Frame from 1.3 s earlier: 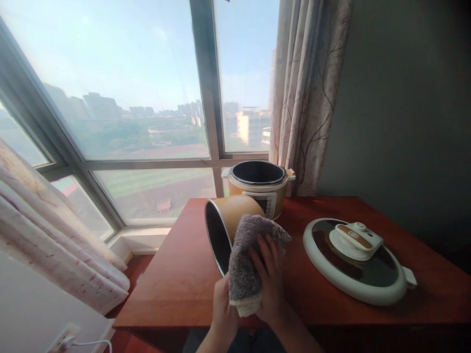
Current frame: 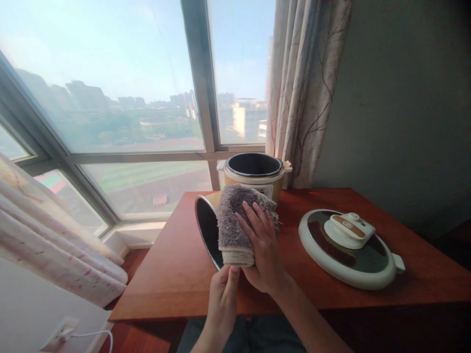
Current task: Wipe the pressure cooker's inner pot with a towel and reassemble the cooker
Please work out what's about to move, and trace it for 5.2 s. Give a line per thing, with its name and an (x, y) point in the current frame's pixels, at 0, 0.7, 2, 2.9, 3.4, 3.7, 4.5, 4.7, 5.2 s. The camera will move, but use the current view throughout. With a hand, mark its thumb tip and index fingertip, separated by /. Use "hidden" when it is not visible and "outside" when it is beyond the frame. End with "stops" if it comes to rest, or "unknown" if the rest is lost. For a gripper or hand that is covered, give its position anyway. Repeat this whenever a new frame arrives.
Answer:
gold inner pot: (224, 233) (221, 242) (228, 243) (225, 227) (233, 241) (233, 235) (223, 221) (227, 219) (235, 244)
gray towel: (243, 222) (241, 216) (235, 210) (248, 229) (237, 197) (238, 196) (238, 237) (245, 248) (233, 199)
left hand: (239, 265)/(248, 274) (237, 261)/(249, 269) (231, 275)/(238, 277) (237, 270)/(245, 271) (250, 284)/(253, 264) (243, 274)/(250, 266) (221, 246)/(232, 249) (222, 241)/(235, 241) (231, 274)/(242, 276)
right hand: (239, 253)/(235, 216) (234, 237)/(229, 206) (226, 237)/(221, 205) (242, 257)/(236, 223) (223, 202)/(222, 188) (226, 202)/(225, 185) (235, 274)/(227, 239) (238, 282)/(231, 249) (219, 205)/(215, 197)

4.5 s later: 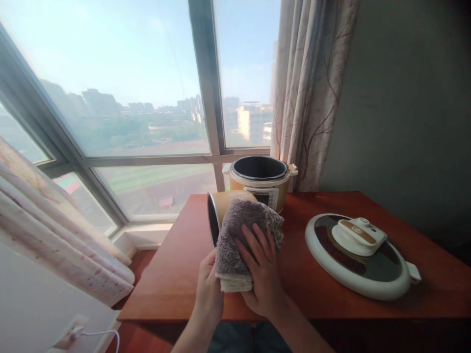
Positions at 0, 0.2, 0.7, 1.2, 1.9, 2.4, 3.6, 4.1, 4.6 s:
gold inner pot: (230, 224) (233, 222) (241, 247) (241, 250) (235, 226) (239, 248) (229, 228) (230, 238) (227, 222)
gray towel: (244, 240) (251, 252) (239, 202) (238, 203) (250, 258) (240, 204) (250, 242) (238, 209) (242, 237)
left hand: (227, 249)/(239, 252) (228, 244)/(241, 245) (237, 277)/(248, 280) (237, 294)/(245, 279) (231, 260)/(242, 262) (242, 284)/(253, 283) (234, 269)/(243, 271) (232, 272)/(240, 269) (220, 248)/(232, 257)
right hand: (241, 278)/(233, 242) (244, 285)/(238, 252) (225, 208)/(222, 200) (223, 214)/(222, 196) (245, 292)/(241, 258) (227, 214)/(223, 199) (247, 276)/(240, 243) (231, 228)/(227, 204) (238, 270)/(230, 239)

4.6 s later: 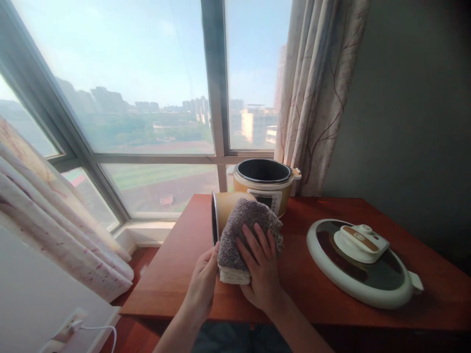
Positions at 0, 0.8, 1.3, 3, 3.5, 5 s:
gold inner pot: (231, 222) (238, 243) (233, 238) (239, 254) (226, 242) (217, 242)
gray towel: (246, 237) (240, 200) (245, 214) (278, 209) (251, 270) (246, 255)
left hand: (224, 246)/(235, 256) (243, 283)/(251, 278) (242, 270)/(248, 279) (207, 259)/(218, 261) (208, 251)/(219, 250) (194, 258)/(205, 253)
right hand: (240, 270)/(234, 239) (230, 205)/(227, 191) (235, 238)/(232, 208) (269, 213)/(263, 197) (248, 315)/(231, 282) (233, 286)/(226, 243)

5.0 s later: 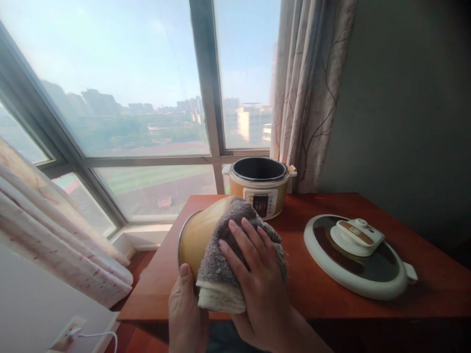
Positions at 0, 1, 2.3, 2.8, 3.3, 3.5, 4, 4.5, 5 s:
gold inner pot: (213, 243) (232, 253) (214, 240) (215, 238) (210, 234) (217, 234) (243, 248) (260, 225) (262, 169)
gray towel: (237, 257) (273, 257) (268, 268) (265, 271) stops
left hand: (189, 261)/(201, 255) (205, 277)/(215, 285) (210, 264)/(207, 275) (214, 262)/(211, 273) (223, 262)/(217, 274) (234, 270)/(223, 281) (257, 297)/(234, 300) (187, 208)/(193, 231) (216, 140)/(210, 154)
right hand: (228, 288)/(220, 245) (269, 246)/(258, 237) (273, 244)/(267, 246) (280, 242)/(280, 226) (252, 264)/(248, 249) (277, 221)/(270, 227) (276, 212)/(275, 201) (300, 198)/(299, 184) (304, 140)/(300, 134)

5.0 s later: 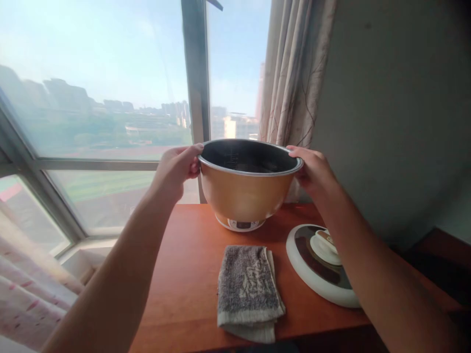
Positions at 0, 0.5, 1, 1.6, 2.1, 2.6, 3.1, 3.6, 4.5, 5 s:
gold inner pot: (249, 180) (245, 159) (244, 170) (243, 179) (245, 185) (245, 186) (245, 185) (245, 185) (245, 185) hidden
white and brown cooker lid: (328, 261) (328, 261) (328, 261) (328, 261) (328, 261) (328, 261) (328, 261) (335, 259) (305, 198) (242, 176)
left hand: (202, 149)/(195, 163) (219, 142)/(217, 145) (221, 162)/(219, 165) (221, 177)/(217, 178) (219, 181)/(216, 186) (218, 180)/(215, 188) (206, 206)/(203, 217) (224, 234)/(218, 246) (206, 183)/(204, 179) (206, 184)/(205, 180)
right hand: (288, 154)/(285, 149) (275, 146)/(271, 145) (268, 162)/(268, 160) (268, 180)/(268, 177) (270, 185)/(270, 182) (272, 184)/(270, 185) (310, 214)/(308, 209) (318, 238)/(324, 234) (307, 172)/(311, 169) (236, 158)/(244, 155)

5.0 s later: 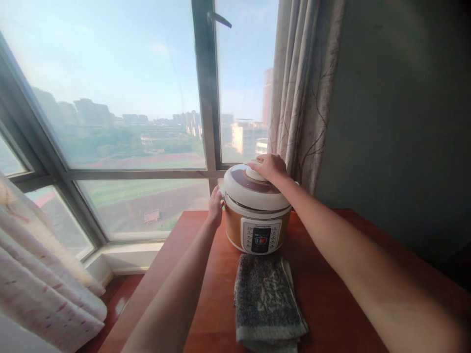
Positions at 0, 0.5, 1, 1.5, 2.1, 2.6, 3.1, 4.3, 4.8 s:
white and brown cooker lid: (258, 183) (256, 189) (257, 189) (256, 190) (258, 188) (258, 188) (263, 188) (343, 204) (346, 205)
gold and white pressure cooker body: (257, 223) (257, 223) (257, 223) (257, 223) (257, 223) (257, 223) (263, 221) (341, 247) (345, 249)
left hand: (219, 191)/(218, 186) (219, 192)/(218, 187) (219, 191)/(218, 187) (220, 191)/(218, 186) (220, 191)/(219, 188) (221, 190)/(227, 195) (226, 189)/(230, 195) (295, 207)/(301, 213) (295, 208)/(302, 213)
right hand: (249, 165)/(256, 161) (246, 171)/(252, 166) (247, 171)/(253, 167) (246, 174)/(252, 168) (267, 166)/(268, 165) (303, 193)/(298, 199) (301, 193)/(301, 195) unknown

